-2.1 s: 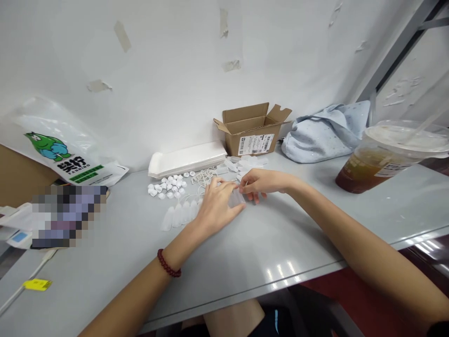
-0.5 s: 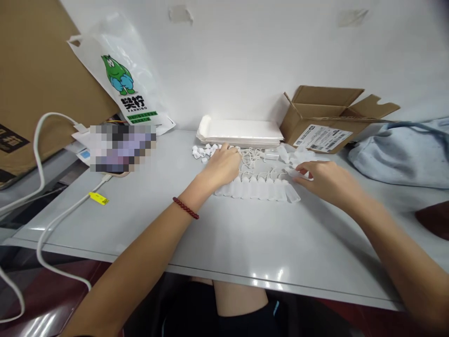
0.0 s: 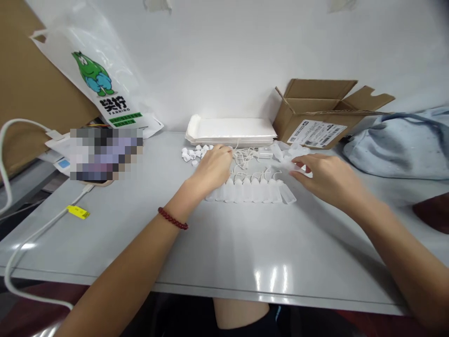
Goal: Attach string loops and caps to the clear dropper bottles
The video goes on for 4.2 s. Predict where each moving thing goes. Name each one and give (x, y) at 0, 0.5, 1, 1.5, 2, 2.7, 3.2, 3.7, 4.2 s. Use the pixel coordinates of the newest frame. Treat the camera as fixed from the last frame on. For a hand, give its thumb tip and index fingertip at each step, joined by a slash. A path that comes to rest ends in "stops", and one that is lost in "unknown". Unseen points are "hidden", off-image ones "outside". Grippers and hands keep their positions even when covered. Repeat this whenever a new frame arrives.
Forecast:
clear dropper bottle: (293, 168) (292, 160) (301, 168) (306, 169) (332, 151) (356, 197) (346, 197) (325, 195) (325, 195)
white string loop: (234, 153) (262, 159) (269, 163) (273, 161) (287, 142) hidden hidden (283, 175) (283, 175)
left hand: (219, 164)/(234, 164) (261, 156)/(266, 155) (272, 165)/(272, 161) (277, 173)/(278, 161) (277, 180)/(289, 167) (293, 193)/(303, 176) (297, 201)/(296, 183) (241, 161)/(243, 165) (249, 157)/(245, 167)
right hand: (293, 171)/(292, 167) (279, 174)/(274, 166) (275, 178)/(269, 170) (277, 177)/(269, 158) (283, 172)/(287, 164) (293, 187)/(309, 189) (293, 183)/(304, 188) (302, 169)/(298, 169) (304, 169)/(301, 167)

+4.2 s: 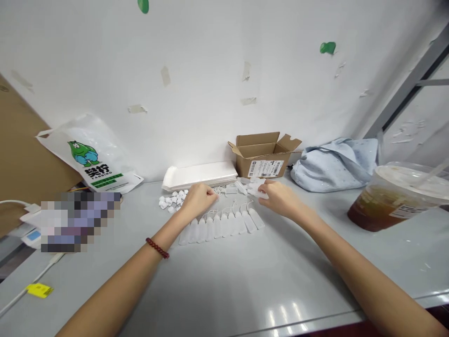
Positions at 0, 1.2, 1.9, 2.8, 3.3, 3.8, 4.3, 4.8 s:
clear dropper bottle: (258, 193) (235, 201) (234, 203) (243, 191) (266, 215) stops
clear dropper bottle: hidden hidden hidden hidden hidden hidden (238, 180) (233, 170)
white string loop: (217, 194) (227, 196) (229, 197) (237, 184) (258, 204) stops
left hand: (217, 195)/(215, 205) (227, 199)/(232, 198) (226, 201)/(230, 201) (233, 209)/(241, 200) (235, 209)/(241, 203) (207, 195)/(212, 195) (208, 197)/(214, 197) (217, 186)/(220, 190)
right hand: (263, 198)/(261, 196) (236, 206)/(231, 201) (237, 208)/(231, 199) (248, 199)/(250, 199) (264, 212)/(271, 216) (256, 190)/(260, 201) (238, 186)/(235, 178) (233, 174)/(233, 171)

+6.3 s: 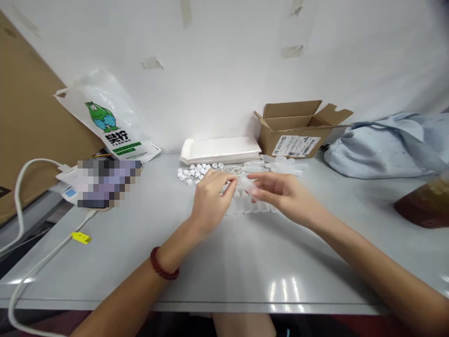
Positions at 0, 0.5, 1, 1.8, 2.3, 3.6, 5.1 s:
clear dropper bottle: (246, 183) (247, 185) (250, 186) (251, 186) (248, 187) (278, 177) (296, 197)
white string loop: (236, 179) (242, 178) (248, 179) (247, 182) (243, 182) (285, 166) (288, 185)
left hand: (235, 178)/(241, 180) (238, 182)/(244, 180) (241, 187)/(253, 187) (249, 179)/(250, 184) (246, 178)/(247, 183) (282, 184)/(282, 172) (221, 165)/(222, 170)
right hand: (252, 190)/(245, 179) (250, 192)/(238, 176) (252, 192)/(243, 178) (252, 191)/(247, 183) (251, 191)/(249, 184) (276, 173)/(280, 169) (301, 196)/(295, 193)

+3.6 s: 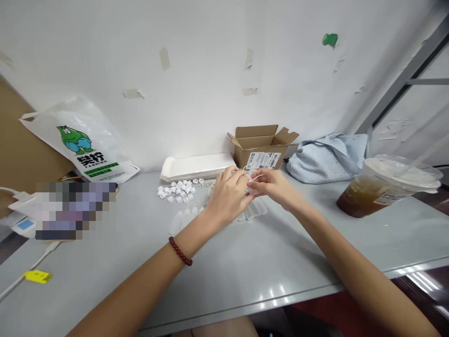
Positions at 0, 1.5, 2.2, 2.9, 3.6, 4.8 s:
clear dropper bottle: (250, 187) (268, 204) (271, 204) (270, 204) (270, 204) hidden
clear dropper bottle: hidden hidden hidden (255, 179) (254, 177) (240, 180)
white string loop: (255, 178) (260, 193) (262, 195) (260, 193) (260, 193) hidden
left hand: (253, 193)/(252, 183) (201, 180)/(202, 184) (202, 192)/(209, 192) (202, 194)/(218, 187) (197, 189)/(208, 168) (196, 183)/(202, 169)
right hand: (247, 184)/(250, 181) (270, 202)/(266, 200) (262, 195)/(269, 199) (259, 180)/(253, 177) (260, 180)/(256, 175) (244, 185)/(241, 182)

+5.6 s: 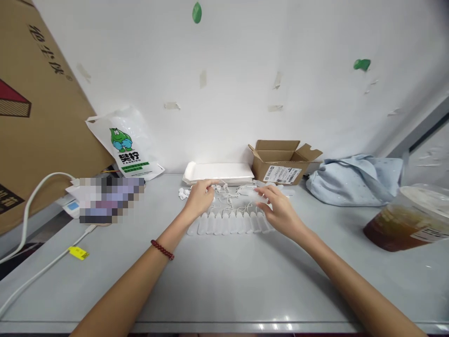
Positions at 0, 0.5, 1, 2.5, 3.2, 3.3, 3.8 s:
white string loop: (218, 186) (221, 188) hidden (241, 192) (254, 197) (251, 197) hidden

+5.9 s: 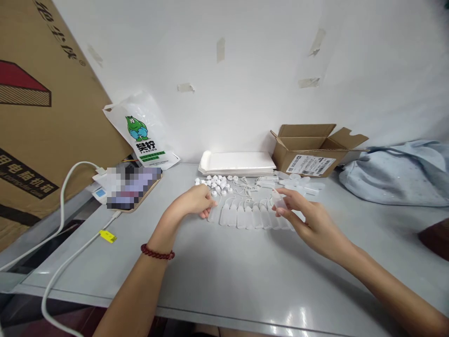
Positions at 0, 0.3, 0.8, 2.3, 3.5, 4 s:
left hand: (217, 205)/(210, 214) (225, 209)/(212, 212) (227, 210)/(211, 210) (220, 208)/(221, 209) (214, 231)/(220, 207) (217, 230)/(221, 207)

